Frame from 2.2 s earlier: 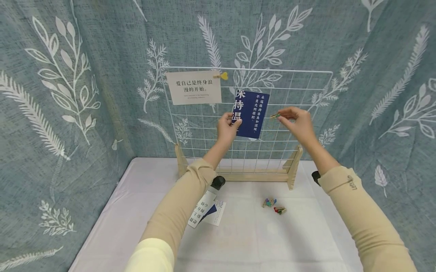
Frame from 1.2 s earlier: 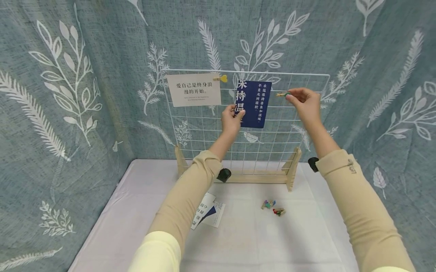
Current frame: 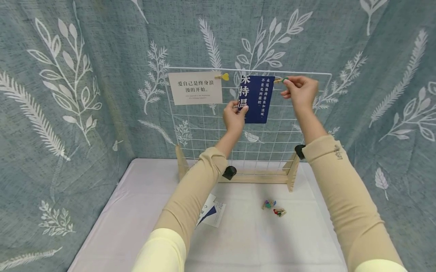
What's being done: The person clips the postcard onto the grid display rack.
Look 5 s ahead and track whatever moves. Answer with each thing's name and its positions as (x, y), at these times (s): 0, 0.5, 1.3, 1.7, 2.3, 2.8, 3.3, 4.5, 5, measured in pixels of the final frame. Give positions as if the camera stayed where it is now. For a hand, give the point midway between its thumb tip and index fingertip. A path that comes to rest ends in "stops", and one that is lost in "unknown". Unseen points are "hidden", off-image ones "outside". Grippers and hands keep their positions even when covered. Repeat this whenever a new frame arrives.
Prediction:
left hand: (235, 106) (235, 105) (235, 106) (233, 108) (231, 113) (226, 118) (222, 125) (200, 153) (188, 173)
right hand: (275, 81) (272, 82) (271, 83) (271, 84) (275, 85) (277, 97) (273, 109) (266, 145) (265, 161)

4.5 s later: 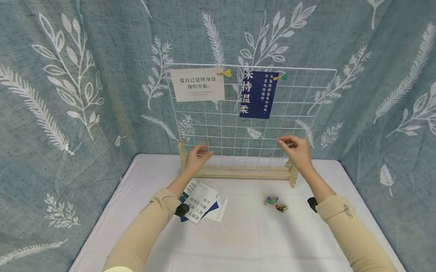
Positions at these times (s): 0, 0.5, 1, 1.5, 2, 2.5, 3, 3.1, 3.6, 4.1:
left hand: (202, 149) (190, 169) (186, 182) (182, 187) (181, 191) (184, 196) (183, 201) stops
right hand: (268, 141) (267, 157) (269, 172) (269, 181) (270, 189) (272, 192) stops

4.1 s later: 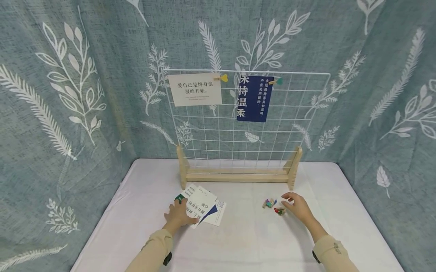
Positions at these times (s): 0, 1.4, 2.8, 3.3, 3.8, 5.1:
white portrait postcard with black Chinese text: (200, 207) (202, 207) (209, 206) (210, 203) stops
left hand: (184, 207) (186, 207) (190, 199) (192, 204) (191, 201) (193, 199)

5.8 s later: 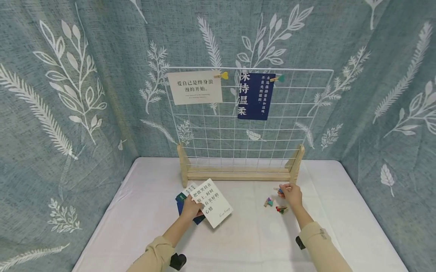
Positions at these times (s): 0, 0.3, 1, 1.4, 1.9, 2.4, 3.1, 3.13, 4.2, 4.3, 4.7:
white portrait postcard with black Chinese text: (211, 203) (213, 203) (216, 197) (219, 194) (226, 187) (237, 184) (255, 166) (257, 163) (279, 128) (279, 127) (282, 122)
wooden clip with blue heart: (280, 190) (280, 189) (280, 188) (282, 188) (280, 187) (278, 186) (282, 182) (282, 181) (304, 136) (306, 130) (312, 108)
left hand: (194, 198) (195, 196) (200, 189) (202, 187) (209, 184) (220, 180) (236, 162) (237, 160) (258, 126) (257, 125) (260, 120)
right hand: (270, 185) (270, 184) (269, 184) (272, 184) (268, 184) (270, 183) (274, 178) (275, 177) (293, 134) (296, 129) (304, 109)

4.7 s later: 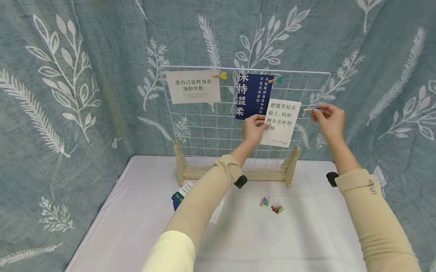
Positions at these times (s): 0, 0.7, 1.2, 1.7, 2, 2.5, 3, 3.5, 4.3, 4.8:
white portrait postcard with black Chinese text: (280, 123) (286, 117) (291, 109) (291, 107) (291, 107) (292, 110) stops
wooden clip with blue heart: (310, 110) (320, 88) (322, 82) (321, 83) (319, 85) (316, 86) stops
left hand: (258, 121) (265, 116) (268, 109) (269, 107) (269, 107) (270, 108) (269, 108) (269, 108) (267, 108) (269, 104)
right hand: (302, 111) (312, 88) (315, 81) (314, 82) (314, 82) (308, 82) (303, 83) stops

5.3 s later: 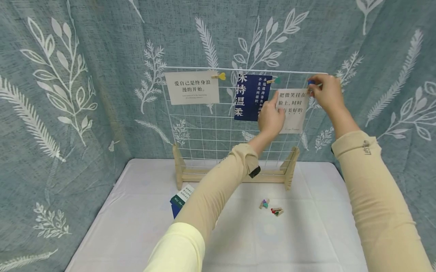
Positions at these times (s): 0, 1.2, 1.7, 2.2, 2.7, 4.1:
left hand: (268, 100) (271, 104) (268, 106) (262, 108) (258, 112) (204, 137)
right hand: (298, 84) (301, 83) (303, 83) (305, 87) (305, 90) (292, 123)

